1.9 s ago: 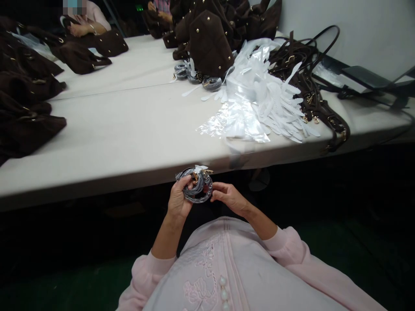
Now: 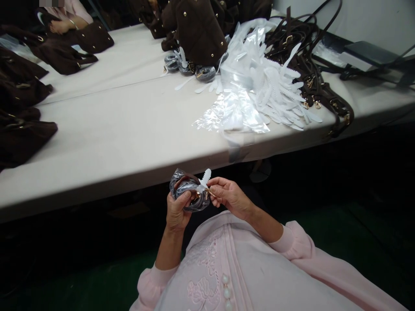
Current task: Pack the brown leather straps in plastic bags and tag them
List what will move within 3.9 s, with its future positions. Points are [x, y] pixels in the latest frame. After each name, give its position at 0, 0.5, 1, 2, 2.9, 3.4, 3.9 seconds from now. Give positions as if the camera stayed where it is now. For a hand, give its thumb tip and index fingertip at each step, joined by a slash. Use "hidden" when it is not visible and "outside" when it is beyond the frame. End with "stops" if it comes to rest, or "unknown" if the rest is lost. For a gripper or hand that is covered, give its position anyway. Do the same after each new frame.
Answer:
coiled bagged strap with white tag: [190, 190] [191, 191] [190, 191] [193, 190] [183, 179] [175, 171] [183, 71]
left hand: [190, 190]/[188, 182] [189, 185]/[185, 182] [187, 183]/[182, 183] [186, 187]/[184, 174] unknown
right hand: [211, 188]/[207, 186] [214, 193]/[209, 184] [211, 194]/[207, 187] [209, 170]/[205, 176] [204, 208]/[208, 208] [227, 148]/[218, 154] [222, 128]/[219, 132]

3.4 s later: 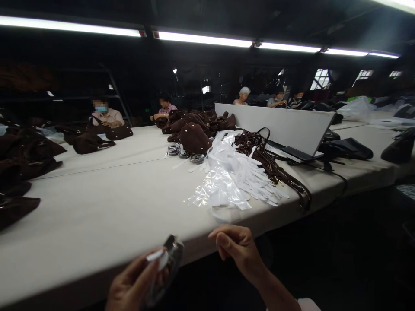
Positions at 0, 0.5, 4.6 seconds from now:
coiled bagged strap with white tag: [166, 266] [180, 163] [181, 163]
left hand: [157, 243]/[158, 236] [187, 167]/[190, 167] unknown
right hand: [214, 239]/[207, 243] [211, 208]/[209, 212] [265, 249]/[247, 248]

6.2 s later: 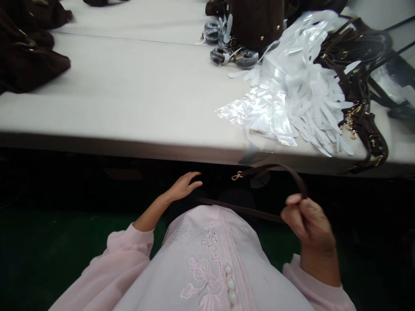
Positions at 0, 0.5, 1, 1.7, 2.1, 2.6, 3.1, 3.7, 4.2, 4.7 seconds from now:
brown leather strap with gold clasps: [279, 216] [267, 215] [195, 203] [179, 162] [219, 184] [224, 180] [225, 186] [234, 183] [232, 177] [232, 176]
left hand: [202, 182]/[201, 173] [173, 189]/[177, 195] [160, 175]/[160, 173] [177, 187]/[187, 165] [210, 197]/[201, 164] [216, 198]/[212, 181] [200, 207]/[201, 198] [213, 201]/[215, 202] [220, 188]/[218, 197] [225, 188]/[224, 194]

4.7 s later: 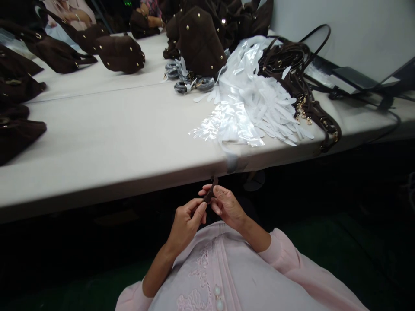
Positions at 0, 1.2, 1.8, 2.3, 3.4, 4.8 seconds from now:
brown leather strap with gold clasps: [210, 193] [186, 199] [186, 202] hidden [203, 184] hidden
long clear plastic sleeve: hidden hidden [231, 147] [234, 168] [236, 169] [153, 176]
left hand: [206, 206]/[209, 212] [191, 201]/[194, 198] [189, 204]/[193, 200] unknown
right hand: [214, 189]/[204, 191] [224, 203]/[225, 200] [225, 158]/[229, 151] [236, 158]/[236, 164] [254, 163]/[245, 165] [218, 109]/[206, 114]

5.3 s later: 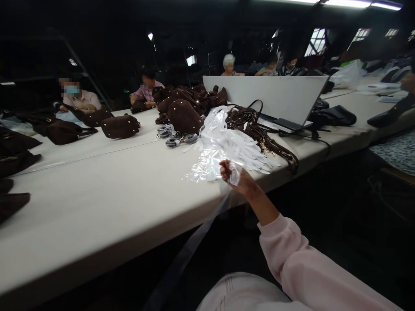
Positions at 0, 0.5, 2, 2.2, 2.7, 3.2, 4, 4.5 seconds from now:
brown leather strap with gold clasps: hidden hidden [213, 271] [215, 273] [209, 276] [217, 263] [219, 265] [219, 260]
long clear plastic sleeve: [198, 238] hidden [230, 236] [232, 244] [237, 243] [231, 243] [231, 240] [233, 239]
right hand: [225, 161]/[222, 164] [296, 227]/[300, 230] [228, 248]/[228, 253] [226, 256]/[226, 256] [230, 249]/[231, 255] [228, 247]/[229, 253] [227, 247]/[227, 251] [227, 244]/[227, 247]

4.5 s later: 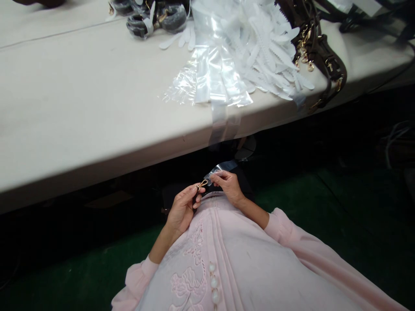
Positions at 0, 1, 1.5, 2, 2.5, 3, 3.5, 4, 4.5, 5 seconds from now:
brown leather strap with gold clasps: [198, 189] [198, 188] [202, 187] [202, 189] [205, 180] [205, 175] [204, 182] [201, 183] stops
long clear plastic sleeve: [219, 171] [215, 172] [216, 171] [213, 172] [217, 163] [224, 155] [211, 166] [211, 168] [205, 170] [206, 171]
left hand: [198, 188]/[201, 184] [203, 187]/[201, 187] [204, 190]/[204, 186] [207, 187]/[199, 177] [203, 184]/[203, 180] [203, 183]/[202, 173] [206, 186]/[206, 194] [203, 184]/[201, 179] [202, 180]/[199, 171] [200, 181]/[199, 175]
right hand: [211, 176]/[211, 177] [205, 181]/[204, 182] [207, 180]/[204, 176] [204, 184]/[201, 183] [209, 171]/[208, 171] [216, 164]/[214, 165] [208, 172]/[204, 172] [205, 176]/[203, 176] [203, 176]/[199, 179] [203, 178]/[200, 181]

